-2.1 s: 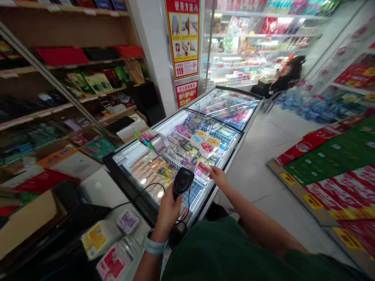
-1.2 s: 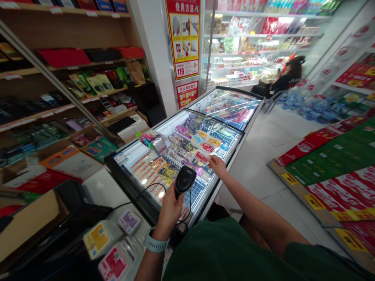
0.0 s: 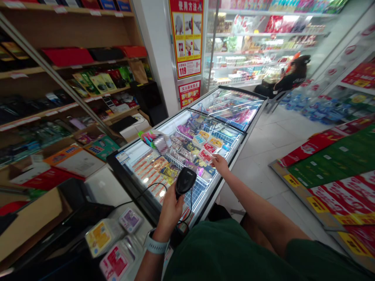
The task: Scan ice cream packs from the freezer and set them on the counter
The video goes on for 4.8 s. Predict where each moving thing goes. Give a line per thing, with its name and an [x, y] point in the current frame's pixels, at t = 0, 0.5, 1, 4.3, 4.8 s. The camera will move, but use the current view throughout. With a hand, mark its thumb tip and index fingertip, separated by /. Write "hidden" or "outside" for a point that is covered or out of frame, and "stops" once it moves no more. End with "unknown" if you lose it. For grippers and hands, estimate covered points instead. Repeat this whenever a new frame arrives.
clear pack with red label: [206, 156] [211, 148] hidden [209, 148] [209, 148]
left hand: [183, 193]/[181, 180] [180, 192]/[178, 180] [181, 191]/[179, 179] [182, 201]/[183, 184] [185, 197]/[183, 183]
right hand: [212, 158]/[211, 156] [215, 147]/[215, 148] unknown

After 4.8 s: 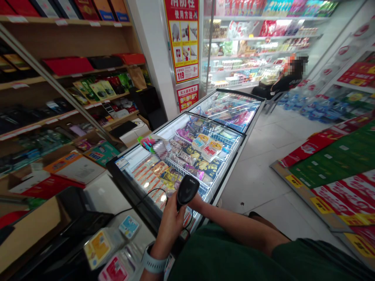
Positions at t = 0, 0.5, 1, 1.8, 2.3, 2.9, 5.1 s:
black handheld barcode scanner: [187, 190] [183, 188] [183, 189] [182, 188] [183, 188] [185, 188] [180, 182]
clear pack with purple label: hidden [202, 184] [204, 182] [205, 181] [205, 185] [207, 186] [192, 159]
left hand: [184, 203]/[182, 188] [180, 201]/[178, 188] [181, 201]/[179, 189] [181, 200]/[178, 187] [181, 200]/[179, 188] [182, 200]/[180, 187] [178, 193]/[176, 179]
right hand: [180, 195]/[180, 196] [205, 186]/[204, 184] [211, 184]/[208, 181] [212, 185]/[209, 179] [211, 185]/[212, 177] [213, 187]/[210, 176] [200, 162]/[199, 158]

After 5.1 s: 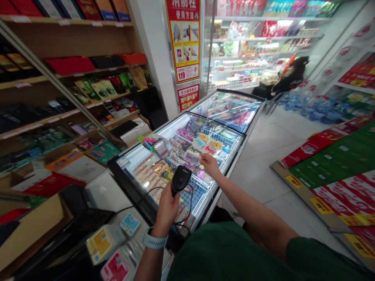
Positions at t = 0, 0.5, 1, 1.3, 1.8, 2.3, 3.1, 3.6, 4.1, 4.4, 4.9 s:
clear pack with purple label: [193, 157] [193, 158] [194, 160] [193, 160] [193, 159] [197, 160] [201, 162] [204, 164] [198, 158] [195, 157] [193, 153]

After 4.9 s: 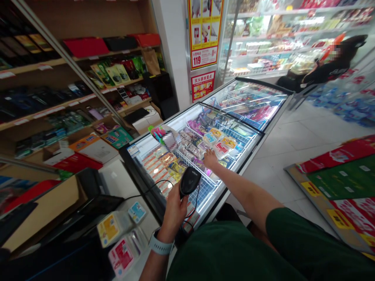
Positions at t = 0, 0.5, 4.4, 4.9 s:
clear pack with blue label: [137, 212] [137, 212] hidden [202, 175]
left hand: [186, 193]/[186, 180] [187, 194]/[185, 181] [186, 202]/[185, 185] [184, 196]/[183, 181]

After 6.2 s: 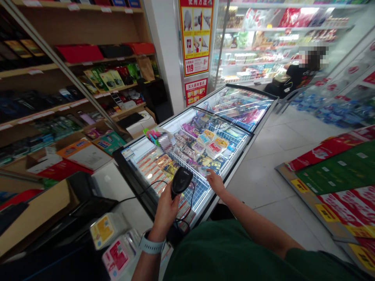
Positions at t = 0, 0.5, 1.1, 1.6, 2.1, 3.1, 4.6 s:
clear pack with blue label: [204, 173] [210, 169] [210, 167] [206, 162] [202, 158] stops
right hand: [208, 176]/[206, 171] [214, 169]/[214, 168] [216, 172]/[215, 168] [213, 167]/[212, 164] [209, 161]/[209, 159] [207, 159]/[207, 156] [206, 161]/[206, 158]

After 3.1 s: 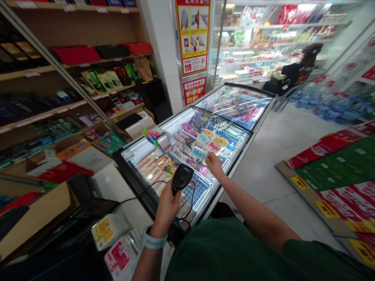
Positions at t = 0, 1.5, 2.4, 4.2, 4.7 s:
black handheld barcode scanner: [182, 178] [182, 178] [179, 180] [190, 187] [187, 190]
clear pack with blue label: [199, 155] [199, 157] [196, 148] stops
left hand: [180, 189]/[178, 176] [179, 189]/[178, 177] [177, 189]/[175, 178] [185, 201]/[185, 182] [181, 207]/[181, 186]
right hand: [207, 158]/[206, 155] [206, 160]/[206, 157] [202, 147]/[202, 149] unknown

